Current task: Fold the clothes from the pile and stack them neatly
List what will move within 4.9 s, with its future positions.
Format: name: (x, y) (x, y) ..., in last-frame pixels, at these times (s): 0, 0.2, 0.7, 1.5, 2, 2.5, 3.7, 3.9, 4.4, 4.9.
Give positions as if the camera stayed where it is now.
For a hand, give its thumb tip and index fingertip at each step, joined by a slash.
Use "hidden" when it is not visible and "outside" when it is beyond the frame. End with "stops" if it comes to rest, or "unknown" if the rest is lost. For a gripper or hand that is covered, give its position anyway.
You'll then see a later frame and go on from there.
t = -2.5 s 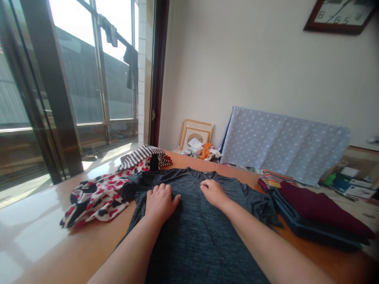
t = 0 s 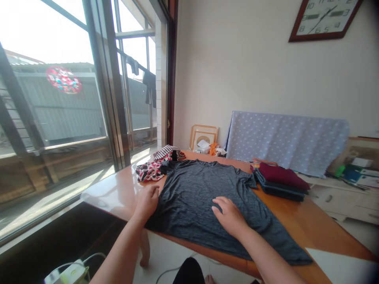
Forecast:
dark gray heathered T-shirt: (206, 196) (206, 199) (208, 201) (211, 202) (213, 202) (215, 203) (211, 203) (211, 204) (209, 210) (209, 209)
right hand: (216, 208)/(213, 202) (215, 219)/(212, 216) (217, 242)/(216, 246) (289, 227)/(283, 229) (304, 248)/(307, 256) (327, 265)/(334, 281) (264, 239)/(270, 226) stops

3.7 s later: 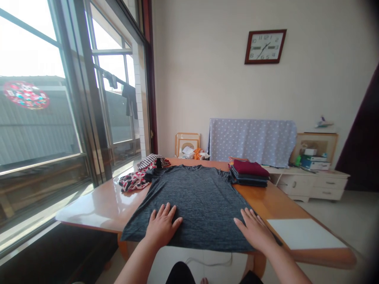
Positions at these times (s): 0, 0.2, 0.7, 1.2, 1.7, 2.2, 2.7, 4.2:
left hand: (181, 220)/(176, 208) (178, 218)/(174, 208) (129, 214)/(131, 215) (128, 221)/(128, 224) (127, 225)/(128, 219) (153, 218)/(152, 220) (155, 216)/(154, 218) (182, 205)/(178, 200)
right hand: (237, 221)/(242, 211) (237, 221)/(243, 212) (237, 222)/(243, 212) (237, 221)/(243, 212) (236, 221)/(242, 211) (237, 220)/(242, 211) (237, 219)/(242, 210) (241, 186)/(238, 187)

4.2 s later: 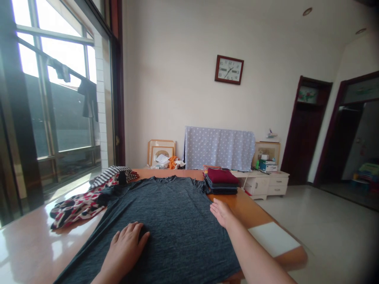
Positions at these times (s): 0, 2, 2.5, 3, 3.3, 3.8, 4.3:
dark gray heathered T-shirt: (167, 222) (161, 226) (160, 226) (156, 228) (162, 223) (165, 217) (165, 216)
right hand: (216, 198)/(213, 199) (202, 201)/(202, 200) (201, 200)/(202, 200) (201, 199)/(201, 199) (203, 198)/(202, 198) (207, 195)/(205, 196) (207, 194)/(206, 196)

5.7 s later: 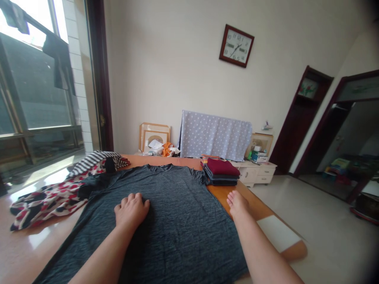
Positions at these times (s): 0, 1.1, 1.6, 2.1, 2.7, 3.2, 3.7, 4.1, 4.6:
dark gray heathered T-shirt: (159, 217) (162, 212) (162, 212) (162, 213) (161, 213) (161, 214) (160, 215) (161, 215) (165, 210)

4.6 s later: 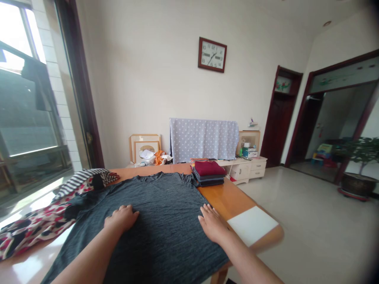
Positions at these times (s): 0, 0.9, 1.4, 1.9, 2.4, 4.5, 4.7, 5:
dark gray heathered T-shirt: (153, 219) (150, 230) (149, 232) (146, 237) (144, 239) hidden hidden (147, 236)
left hand: (138, 212)/(132, 212) (104, 233)/(104, 227) (91, 271)/(92, 254) outside/(55, 278) outside unknown
right hand: (200, 217)/(201, 208) (203, 221)/(206, 210) (209, 230)/(213, 216) (209, 236)/(211, 221) (204, 246)/(205, 228) (208, 251)/(207, 245) (192, 277)/(190, 265) (194, 274)/(196, 277)

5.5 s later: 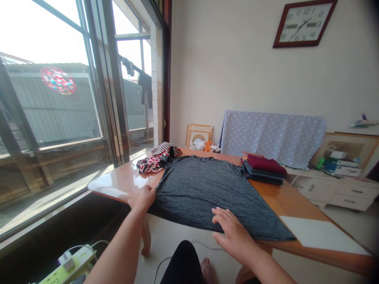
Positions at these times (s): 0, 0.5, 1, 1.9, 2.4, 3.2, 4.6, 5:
dark gray heathered T-shirt: (203, 190) (203, 191) (202, 191) (202, 189) (204, 190) (213, 188) stops
left hand: (155, 189)/(154, 194) (156, 189)/(154, 193) (153, 190)/(150, 195) (175, 193)/(172, 195) (176, 191)/(171, 194) (182, 189)/(177, 190) unknown
right hand: (219, 233)/(216, 227) (219, 230)/(216, 232) (218, 233)/(216, 235) (234, 222)/(236, 212) (255, 220)/(259, 211) (251, 209)/(254, 203) stops

